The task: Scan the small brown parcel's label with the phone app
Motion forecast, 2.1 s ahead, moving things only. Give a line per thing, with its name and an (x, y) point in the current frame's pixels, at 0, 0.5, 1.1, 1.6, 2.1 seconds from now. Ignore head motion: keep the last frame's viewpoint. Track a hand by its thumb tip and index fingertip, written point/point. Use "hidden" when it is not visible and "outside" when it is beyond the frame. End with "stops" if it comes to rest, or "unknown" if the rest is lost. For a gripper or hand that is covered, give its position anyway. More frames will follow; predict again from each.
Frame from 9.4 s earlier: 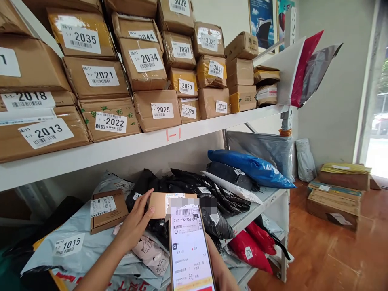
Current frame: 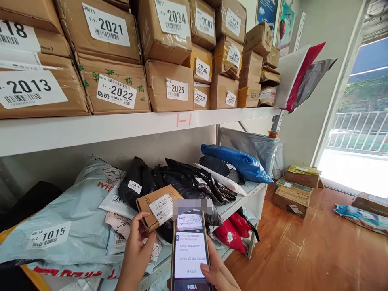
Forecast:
smartphone: (191, 247) (196, 256) (200, 257) (199, 257) (194, 257)
right hand: (204, 259)/(195, 229) (203, 252)/(201, 231) (208, 243)/(201, 228) (204, 249)/(198, 233) (205, 287)/(194, 230)

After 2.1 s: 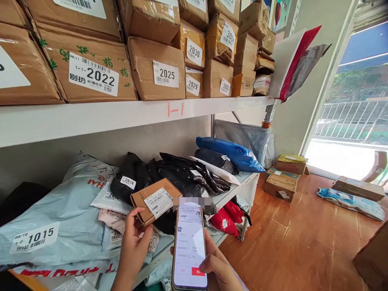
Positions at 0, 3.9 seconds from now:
smartphone: (190, 246) (268, 197)
left hand: (152, 221)/(142, 209) (255, 196)/(255, 194)
right hand: (201, 272)/(190, 220) (272, 192)/(260, 187)

